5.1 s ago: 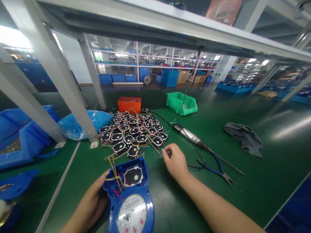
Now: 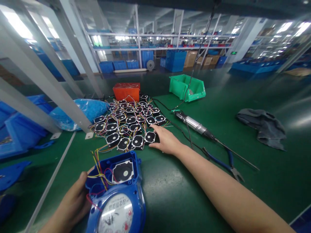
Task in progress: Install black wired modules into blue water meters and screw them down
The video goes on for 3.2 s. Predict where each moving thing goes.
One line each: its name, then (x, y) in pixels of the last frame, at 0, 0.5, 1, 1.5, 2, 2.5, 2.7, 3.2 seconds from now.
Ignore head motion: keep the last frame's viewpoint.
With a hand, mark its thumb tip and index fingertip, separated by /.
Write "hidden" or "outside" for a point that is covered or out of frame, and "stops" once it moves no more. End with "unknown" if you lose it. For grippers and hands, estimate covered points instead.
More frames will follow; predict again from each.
blue water meter with black wired module: (117, 197) (115, 197) (116, 199) (123, 204) (134, 204) (128, 210) (131, 209) (132, 198)
left hand: (93, 170)/(105, 163) (94, 171)/(103, 164) (93, 172)/(104, 165) (89, 186)/(111, 169) (99, 187)/(124, 168) (98, 161)/(97, 151) (107, 162)/(104, 147) (8, 169)/outside
right hand: (153, 141)/(152, 124) (164, 130)/(162, 123) (146, 153)/(138, 154) (151, 142)/(144, 137) (139, 147)/(135, 144) (135, 164)/(127, 159) (133, 169)/(130, 166) (132, 165)/(129, 165)

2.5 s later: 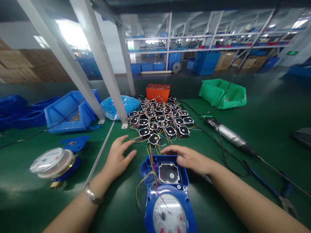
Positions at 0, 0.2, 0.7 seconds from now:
blue water meter with black wired module: (168, 197) (169, 198) (167, 189)
left hand: (134, 150)/(133, 141) (139, 153)/(137, 139) (88, 140)/(84, 134)
right hand: (178, 159)/(162, 155) (176, 163)/(163, 161) (172, 160)/(162, 160)

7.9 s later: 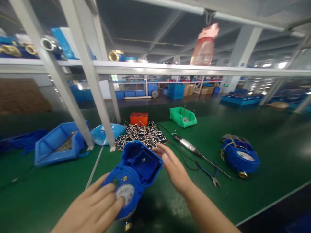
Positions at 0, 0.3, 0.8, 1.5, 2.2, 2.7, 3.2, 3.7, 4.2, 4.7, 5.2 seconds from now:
blue plastic meter housing with round opening: (134, 175) (145, 175) (144, 160) (156, 146) (146, 149) (133, 168) (131, 170) stops
left hand: (115, 211)/(126, 206) (132, 203)/(139, 197) (129, 202)/(117, 185) (108, 202)/(109, 204) (125, 168)/(123, 168) (122, 174)/(121, 179) (119, 173)/(115, 180) (119, 173)/(115, 180) (118, 173)/(114, 179) (118, 171)/(113, 178) (119, 172)/(117, 176)
right hand: (163, 155)/(156, 147) (152, 155)/(146, 142) (151, 145)/(148, 134) (161, 135)/(162, 126) (153, 136)/(153, 131) (137, 149)/(136, 147) (134, 153)/(134, 151) (133, 153)/(134, 150) (133, 154)/(133, 151) stops

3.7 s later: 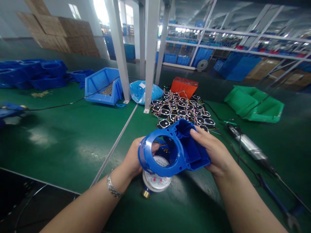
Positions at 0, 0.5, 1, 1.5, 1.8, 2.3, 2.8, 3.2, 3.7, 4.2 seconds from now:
blue plastic meter housing with round opening: (174, 149) (173, 149) (172, 148) (172, 149) (171, 148) (170, 147) (166, 141) (163, 140) (161, 144) (157, 149)
left hand: (159, 145)/(152, 149) (158, 145)/(150, 148) (159, 142)/(150, 147) (161, 144)/(155, 147) (160, 144)/(154, 149) (156, 141)/(158, 142) unknown
right hand: (188, 130)/(181, 124) (185, 130)/(179, 125) (184, 131)/(179, 127) (183, 131)/(178, 127) (183, 130)/(178, 128) (184, 131)/(178, 128) (182, 133)/(179, 130) (182, 132)/(178, 133) (182, 126)/(178, 125) (154, 123)/(162, 132)

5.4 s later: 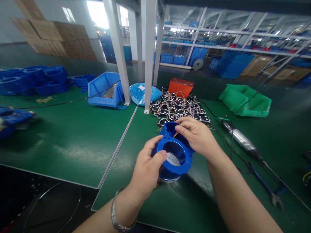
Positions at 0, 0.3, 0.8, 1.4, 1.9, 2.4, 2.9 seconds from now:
water meter body with white dial and brass fittings: (170, 166) (170, 166) (170, 166) (170, 166) (170, 166) (163, 162) (160, 164)
blue plastic meter housing with round opening: (174, 149) (165, 148) (170, 152) (169, 153) (169, 151) (166, 154) (162, 157)
left hand: (165, 150)/(162, 137) (157, 145)/(156, 135) (176, 180)/(171, 162) (168, 172)/(164, 163) (165, 171)/(170, 168) (164, 176)/(160, 157) (170, 145)/(167, 130)
right hand: (176, 126)/(176, 133) (173, 127)/(172, 133) (172, 128)/(171, 134) (173, 128)/(172, 133) (170, 130)/(169, 136) (169, 129)/(170, 136) (166, 130)/(167, 136)

